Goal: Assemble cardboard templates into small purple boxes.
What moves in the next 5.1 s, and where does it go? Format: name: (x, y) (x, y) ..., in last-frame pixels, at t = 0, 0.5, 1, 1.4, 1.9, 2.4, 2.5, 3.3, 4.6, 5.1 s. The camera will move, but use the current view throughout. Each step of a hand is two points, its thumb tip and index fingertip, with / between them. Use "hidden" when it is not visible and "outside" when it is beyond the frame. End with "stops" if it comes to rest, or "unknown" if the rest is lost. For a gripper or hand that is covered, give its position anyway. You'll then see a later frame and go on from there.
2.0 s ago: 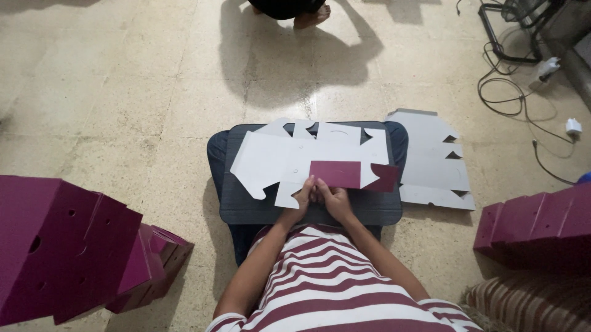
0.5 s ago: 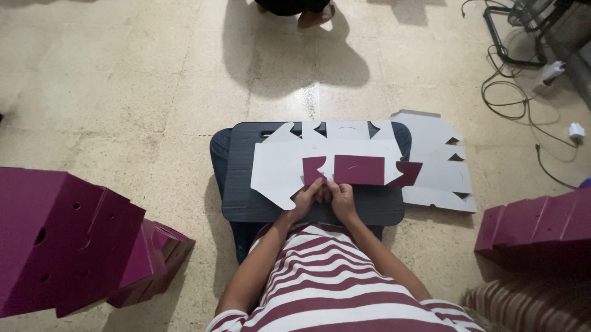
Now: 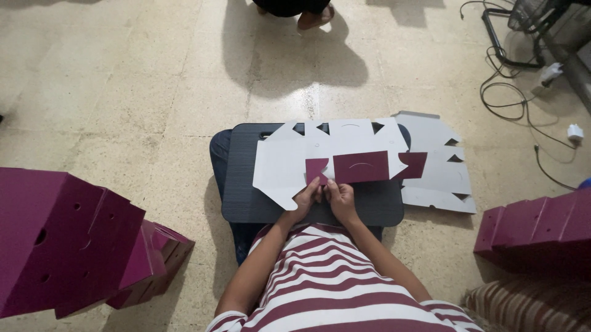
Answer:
purple and white cardboard box template: (331, 155) (333, 156) (334, 154) (337, 156) (346, 153) (353, 156) (353, 156) (344, 155) (353, 156) (358, 157)
left hand: (316, 172)/(322, 191) (319, 172)/(324, 190) (316, 173)/(322, 189) (324, 175)/(326, 195) (327, 191)/(325, 197) (324, 181)/(329, 188) (320, 178)/(326, 187) (311, 172)/(316, 183) unknown
right hand: (331, 179)/(326, 197) (327, 178)/(326, 199) (327, 179)/(324, 198) (330, 178)/(327, 196) (332, 180)/(331, 183) (342, 177)/(338, 188) (342, 177)/(338, 189) (325, 180)/(324, 195) (329, 184)/(328, 198) (331, 183)/(332, 201)

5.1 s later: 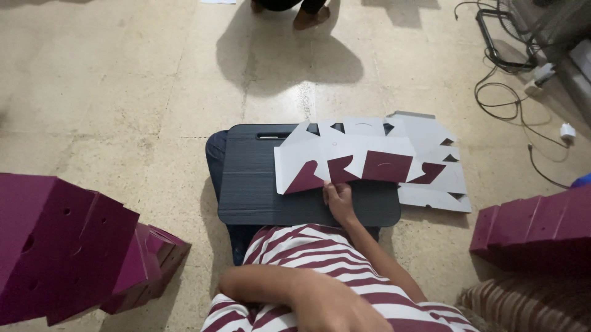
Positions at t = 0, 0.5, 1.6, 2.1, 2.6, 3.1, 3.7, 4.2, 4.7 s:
purple and white cardboard box template: (352, 154) (348, 161) (330, 181) (305, 205) (322, 195) (330, 155) (316, 146) stops
right hand: (326, 181)/(327, 198) (321, 191)/(323, 209) (301, 221)/(296, 234) (265, 236)/(259, 246) (291, 228)/(285, 242) (303, 181)/(299, 186) (292, 170)/(287, 186) (292, 169)/(287, 182) (279, 172)/(277, 184)

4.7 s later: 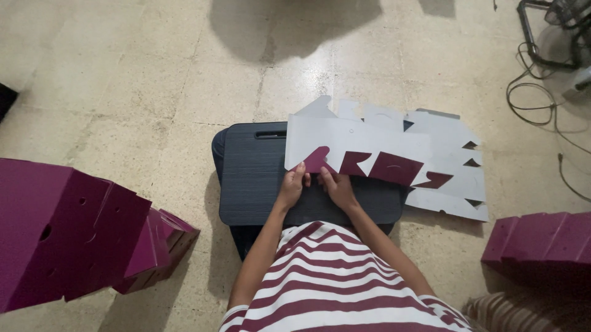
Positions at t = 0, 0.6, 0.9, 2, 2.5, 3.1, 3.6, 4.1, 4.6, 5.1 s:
purple and white cardboard box template: (360, 144) (359, 143) (357, 141) (341, 140) (306, 164) (301, 159) (299, 155) (311, 153) (346, 156) (358, 160)
left hand: (304, 163)/(312, 183) (313, 167)/(317, 182) (312, 166)/(316, 182) (276, 171)/(296, 154) (284, 167)/(303, 154) (293, 156)/(302, 158) (288, 154)/(306, 155) (305, 155)/(303, 162) (303, 168)/(303, 164) (297, 163)/(296, 152)
right hand: (322, 168)/(319, 180) (324, 171)/(320, 181) (324, 169)/(321, 179) (329, 168)/(322, 188) (377, 148)/(368, 147) (345, 207)/(351, 179) (333, 217)/(320, 189) (360, 188)/(351, 181) (413, 180)/(401, 172) (424, 188)/(416, 171)

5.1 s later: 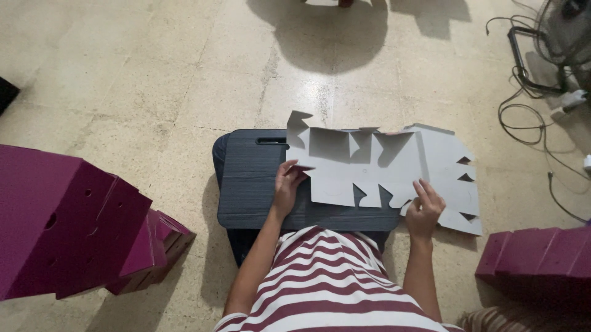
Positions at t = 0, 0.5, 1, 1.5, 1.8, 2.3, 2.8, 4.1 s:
left hand: (297, 170)/(296, 159) (288, 163)/(292, 162) (293, 163)/(294, 165) (303, 167)/(309, 175) (312, 176)/(313, 191) (306, 170)/(309, 191) (314, 172)/(314, 185) (295, 171)/(297, 180)
right hand: (419, 200)/(412, 183) (300, 237)/(292, 229) (303, 177)/(304, 186) (321, 173)/(314, 184) (325, 173)/(320, 186) (314, 173)/(312, 192) (321, 171)/(317, 187) (342, 180)/(323, 184)

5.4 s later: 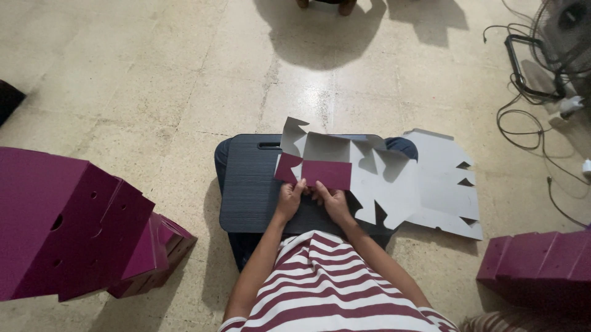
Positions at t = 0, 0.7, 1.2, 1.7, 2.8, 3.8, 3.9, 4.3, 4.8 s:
purple and white cardboard box template: (347, 175) (344, 172) (343, 173) (338, 173) (332, 172) (330, 168) (331, 167) (328, 168) (324, 168)
left hand: (304, 180)/(310, 192) (308, 178)/(312, 196) (302, 177)/(307, 196) (298, 173)/(305, 194) (304, 175)/(310, 191) (286, 172)/(305, 191) (287, 175)/(305, 187) (315, 183)/(320, 192) (309, 181)/(311, 196)
right hand: (318, 183)/(315, 188) (318, 181)/(314, 195) (325, 181)/(318, 193) (323, 177)/(314, 190) (322, 178)/(311, 190) (326, 176)/(315, 190) (329, 175)/(317, 190) (317, 181)/(314, 197) (328, 192)/(326, 192)

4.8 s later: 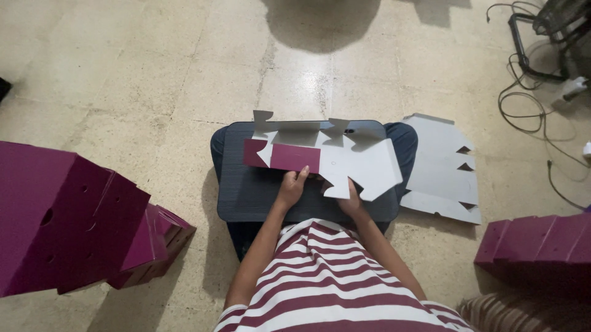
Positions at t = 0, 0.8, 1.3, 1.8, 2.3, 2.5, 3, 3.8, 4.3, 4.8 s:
purple and white cardboard box template: (321, 156) (325, 153) (325, 152) (320, 150) (314, 149) (315, 151) (312, 148) (309, 147) stops
left hand: (306, 170)/(308, 185) (321, 172)/(322, 183) (328, 173)/(329, 182) (322, 171)/(326, 177) (319, 169)/(321, 176) (323, 171)/(327, 177) (318, 166)/(324, 178) (316, 164)/(321, 176) stops
right hand: (326, 181)/(323, 181) (334, 170)/(328, 178) (334, 169)/(328, 179) (326, 170)/(326, 186) (332, 167)/(325, 176) (335, 166)/(328, 176) (331, 166)/(322, 177) (327, 168)/(322, 179) (334, 178)/(325, 172) (337, 166)/(328, 176)

